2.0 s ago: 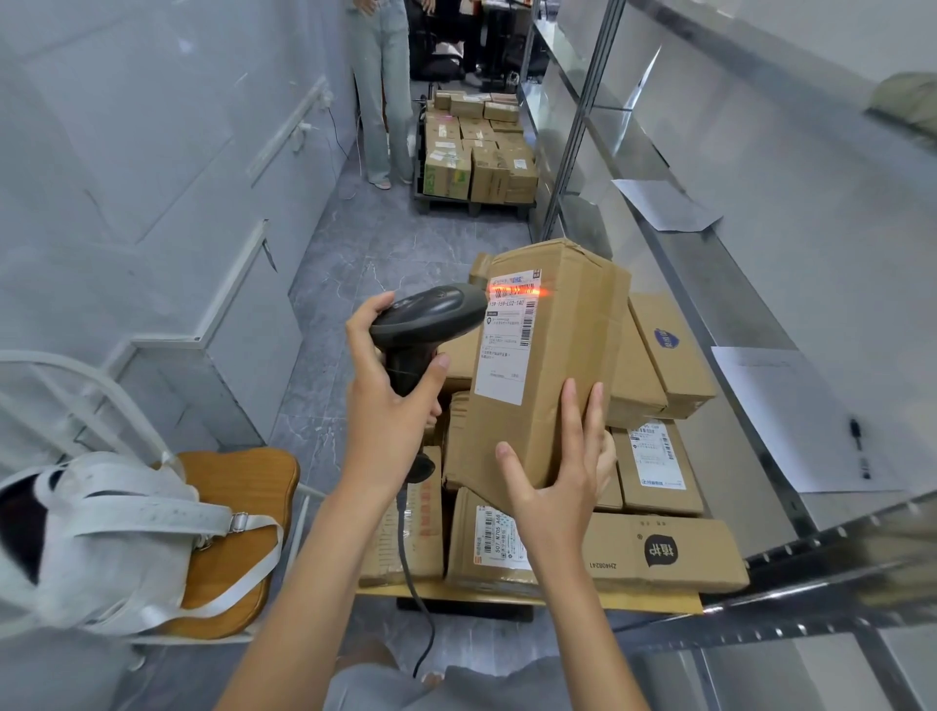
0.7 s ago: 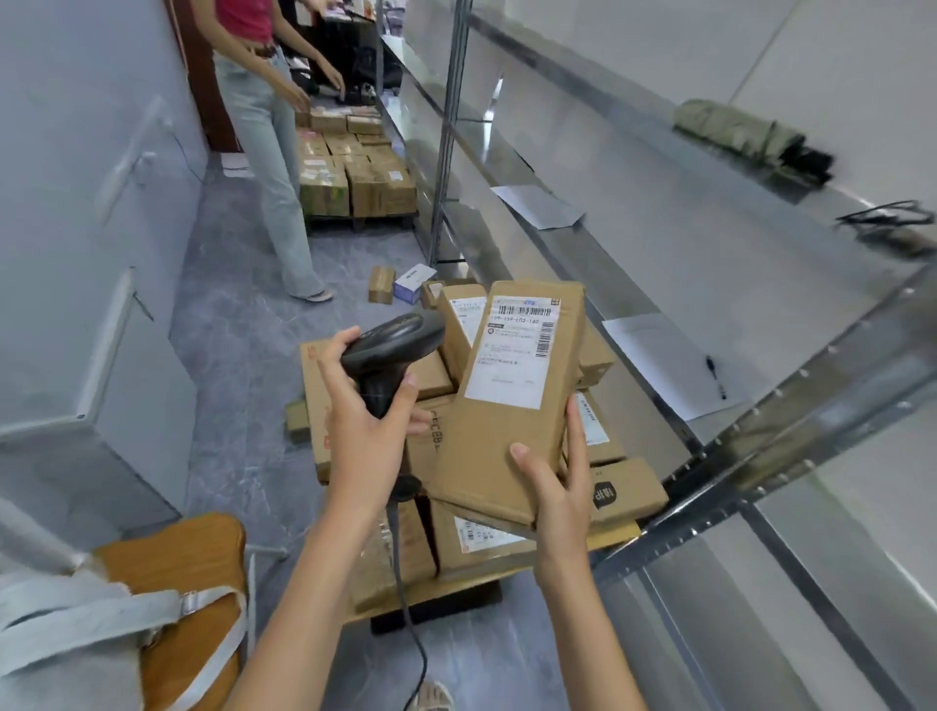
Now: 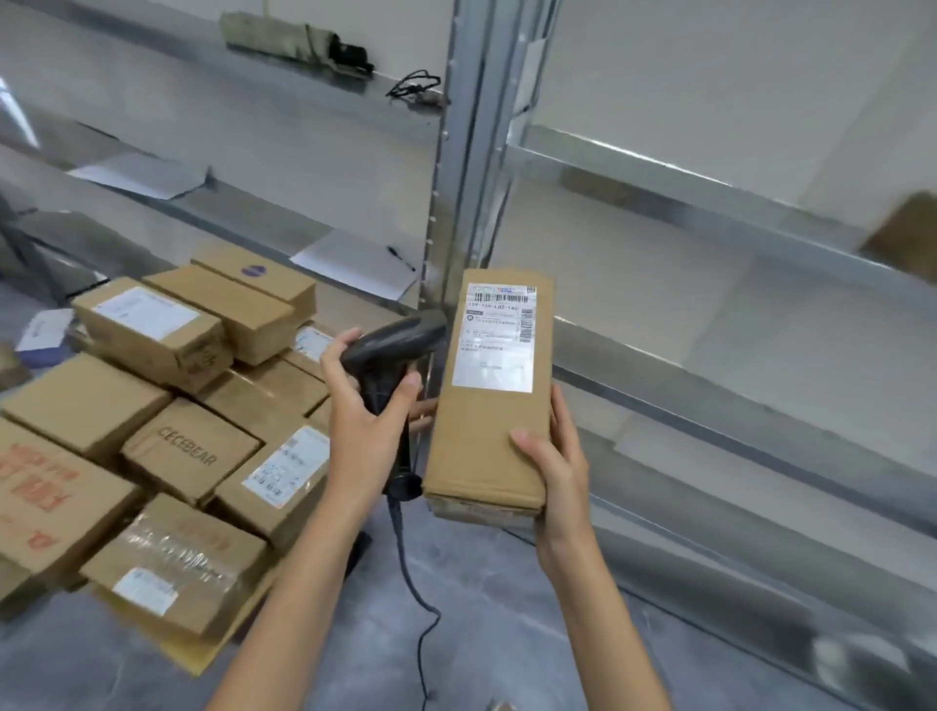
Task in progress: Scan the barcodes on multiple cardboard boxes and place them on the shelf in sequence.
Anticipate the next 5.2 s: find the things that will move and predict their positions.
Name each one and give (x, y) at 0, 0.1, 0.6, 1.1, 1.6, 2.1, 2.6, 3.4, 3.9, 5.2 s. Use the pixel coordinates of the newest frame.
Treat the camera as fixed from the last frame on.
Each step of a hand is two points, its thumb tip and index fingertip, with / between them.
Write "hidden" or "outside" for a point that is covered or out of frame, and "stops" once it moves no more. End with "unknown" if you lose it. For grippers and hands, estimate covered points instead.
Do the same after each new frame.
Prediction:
black handheld barcode scanner: (387, 367) (436, 354) (664, 297) (813, 268) (801, 173) (766, 126) (761, 117) (731, 137) (705, 180) (195, 362)
long cardboard box with white label: (495, 393) (539, 387) (753, 337) (901, 282) (902, 228) (866, 189) (858, 180) (872, 187) (872, 187) hidden
left hand: (414, 379)/(370, 333) (462, 370)/(422, 319) (685, 314)/(656, 253) (838, 274)/(802, 230) (835, 175)/(777, 143) (800, 126)/(744, 104) (780, 119)/(756, 92) (746, 149)/(727, 106) (717, 196)/(703, 137) (229, 362)/(138, 327)
right hand: (509, 432)/(543, 378) (558, 428)/(585, 378) (784, 371)/(802, 335) (925, 289)/outside (911, 235)/outside (823, 186)/(897, 144) (794, 182)/(887, 143) (804, 195)/(868, 155) (712, 218)/(755, 154) (269, 358)/(270, 289)

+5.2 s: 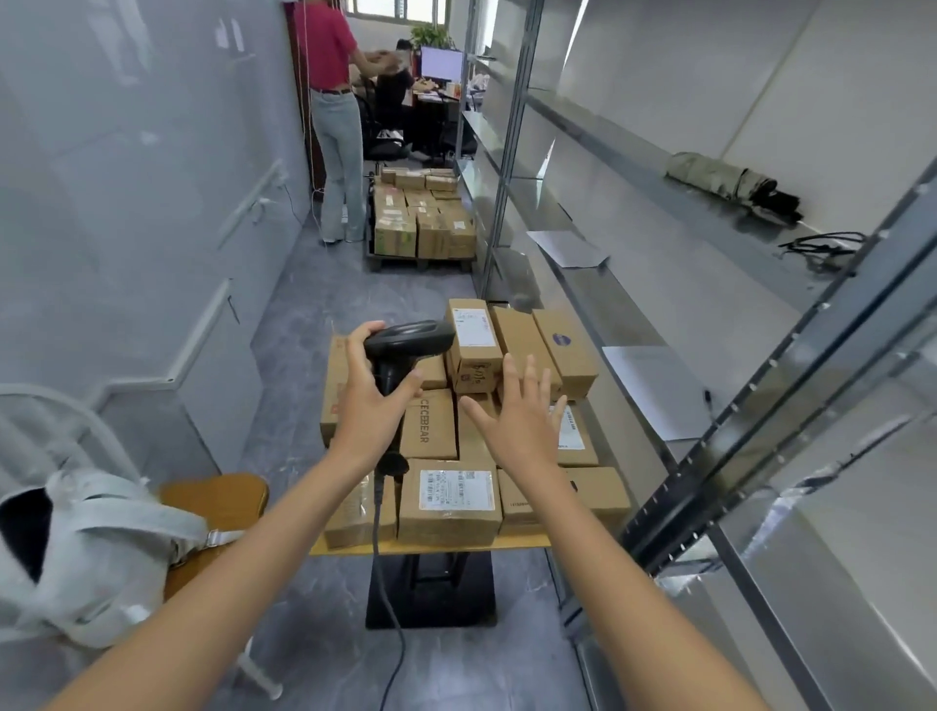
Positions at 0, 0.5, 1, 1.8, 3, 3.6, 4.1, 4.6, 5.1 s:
black handheld barcode scanner: (398, 361) (435, 325) (436, 323) (410, 344) (355, 388) (338, 383) (333, 382) stops
cardboard box marked 1190: (473, 343) (473, 343) (474, 330) (467, 341) (414, 366) (443, 376) (442, 368) (446, 363) (439, 357)
left hand: (419, 375)/(385, 321) (448, 336)/(425, 294) (450, 331)/(426, 300) (425, 346)/(394, 326) (368, 380)/(348, 372) (357, 395)/(321, 353) (353, 392)/(314, 354) (354, 386)/(317, 347) (353, 384)/(314, 345)
right hand: (464, 395)/(510, 351) (475, 352)/(511, 318) (457, 341)/(483, 318) (453, 345)/(481, 320) (407, 389)/(442, 335) (415, 414)/(452, 360) (410, 409)/(446, 354) (417, 404)/(452, 352) (410, 398)/(448, 344)

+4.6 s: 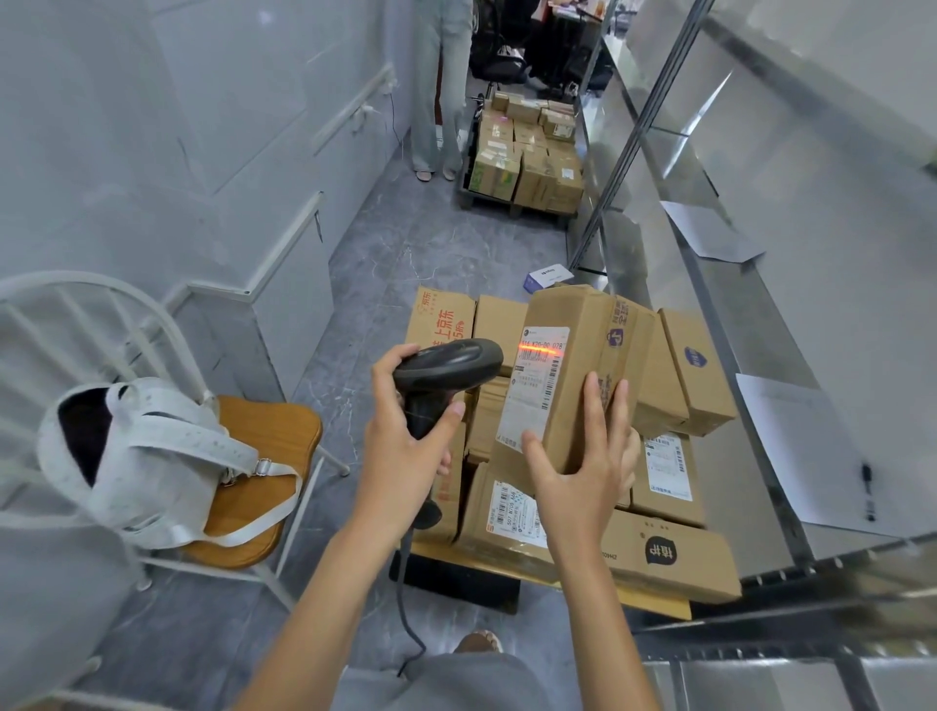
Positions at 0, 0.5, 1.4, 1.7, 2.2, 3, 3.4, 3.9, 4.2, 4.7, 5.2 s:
black handheld barcode scanner: (436, 386) (433, 384) (660, 377) outside outside hidden hidden outside outside (660, 313) (614, 321)
cardboard box marked 1190: (574, 384) (568, 377) (922, 448) outside hidden hidden hidden hidden hidden hidden hidden
left hand: (457, 401)/(422, 343) (457, 400)/(420, 341) (684, 397)/(661, 333) outside outside unknown
right hand: (527, 434)/(590, 375) (521, 425)/(590, 365) (857, 490)/outside outside unknown

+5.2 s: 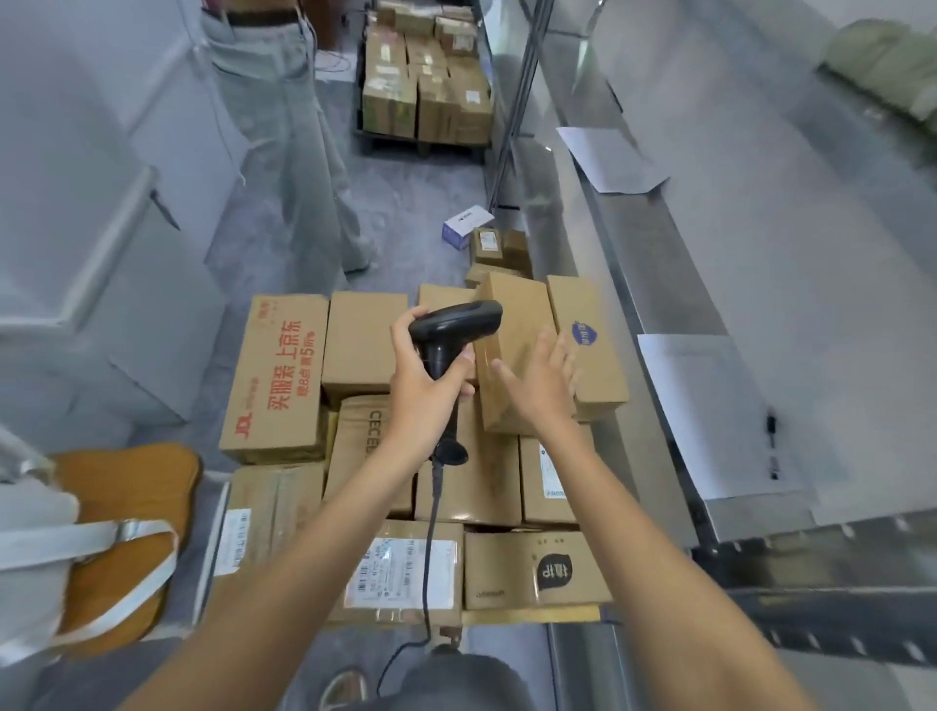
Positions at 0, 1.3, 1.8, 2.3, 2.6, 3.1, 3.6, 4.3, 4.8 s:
black handheld barcode scanner: (445, 342) (349, 416) (284, 481) (241, 514) (209, 525) (163, 537) (130, 656) (90, 690) (95, 672)
cardboard box marked 7022: (515, 349) (458, 370) (378, 451) (356, 499) (283, 538) (299, 515) (371, 499) (402, 493) (407, 471)
left hand: (465, 352)/(429, 308) (376, 414)/(325, 395) (298, 484)/(272, 462) (258, 532)/(217, 480) (225, 533)/(193, 495) (185, 546)/(135, 479) (188, 667)/(70, 623) (173, 681)/outside (176, 671)/(15, 637)
right hand: (497, 359)/(550, 326) (420, 411)/(459, 364) (330, 535)/(433, 442) (275, 593)/(425, 505) (286, 615)/(335, 505) (289, 595)/(338, 517) (343, 576)/(401, 510) (377, 561)/(436, 508) (374, 542)/(432, 489)

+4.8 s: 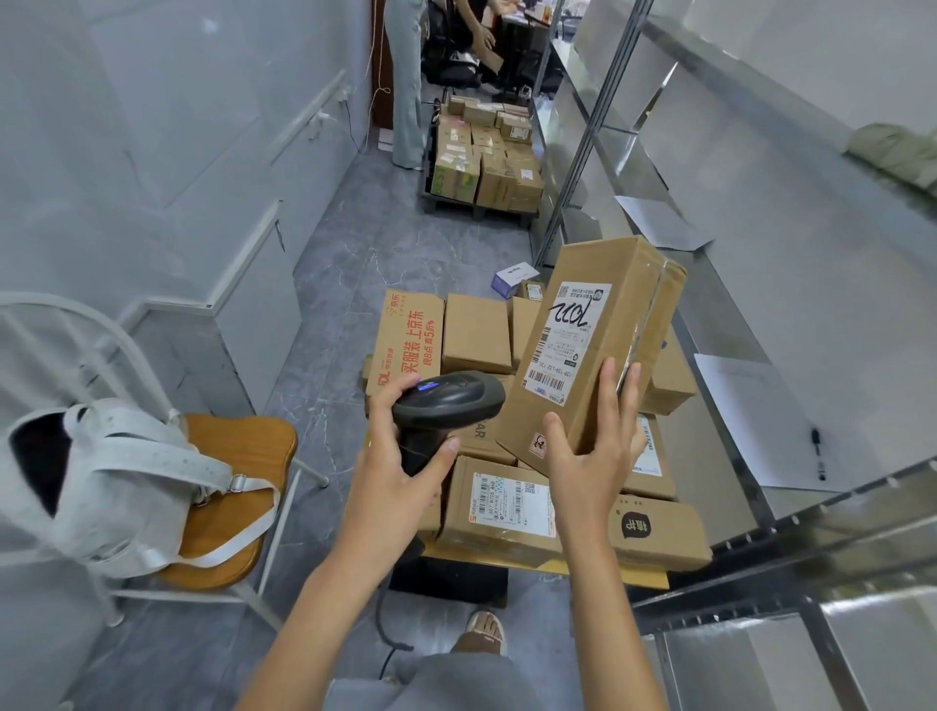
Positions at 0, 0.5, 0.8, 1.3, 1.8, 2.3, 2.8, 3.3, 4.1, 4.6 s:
black handheld barcode scanner: (436, 416) (433, 412) (489, 364) (868, 426) outside outside outside outside (657, 340) (604, 330)
cardboard box marked 7022: (593, 352) (590, 357) (669, 378) outside outside hidden hidden hidden hidden hidden
left hand: (461, 442)/(423, 371) (454, 435)/(418, 369) (509, 382)/(476, 322) (902, 457)/(875, 367) outside outside outside outside (674, 358)/(660, 297) (618, 348)/(606, 299)
right hand: (549, 417)/(613, 361) (548, 420)/(611, 364) (621, 435)/(717, 385) outside unknown

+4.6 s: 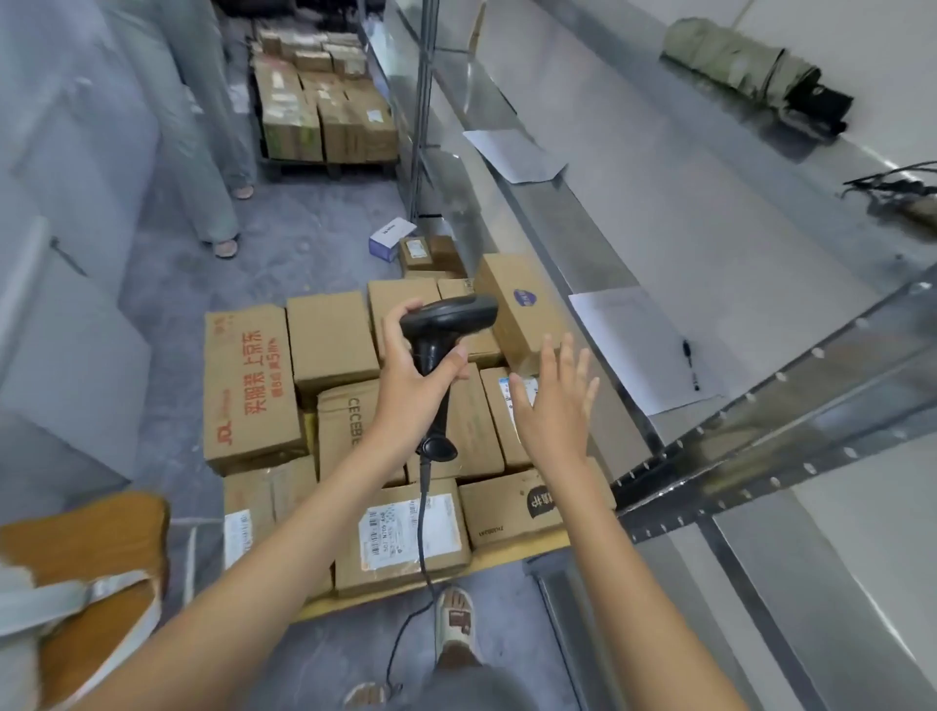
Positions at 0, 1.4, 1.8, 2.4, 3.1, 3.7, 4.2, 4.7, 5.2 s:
black handheld barcode scanner: (438, 337) (430, 348) (368, 443) (230, 529) (229, 590) (239, 594) (215, 598) (358, 449) (894, 363)
cardboard box with blue round logo, marked 7786: (523, 308) (518, 320) (455, 418) (352, 495) (363, 488) (401, 470) (407, 456) (571, 435) outside
left hand: (461, 353)/(429, 301) (452, 359)/(412, 321) (395, 437)/(354, 420) (261, 523)/(191, 502) (269, 600)/(172, 566) (282, 603)/(194, 565) (265, 604)/(162, 577) (392, 460)/(327, 420) (920, 406)/(908, 290)
right hand: (518, 375)/(551, 333) (506, 344)/(534, 301) (446, 448)/(494, 390) (338, 551)/(381, 449) (368, 543)/(399, 461) (391, 524)/(427, 450) (396, 509)/(434, 436) (560, 498)/(643, 426) outside

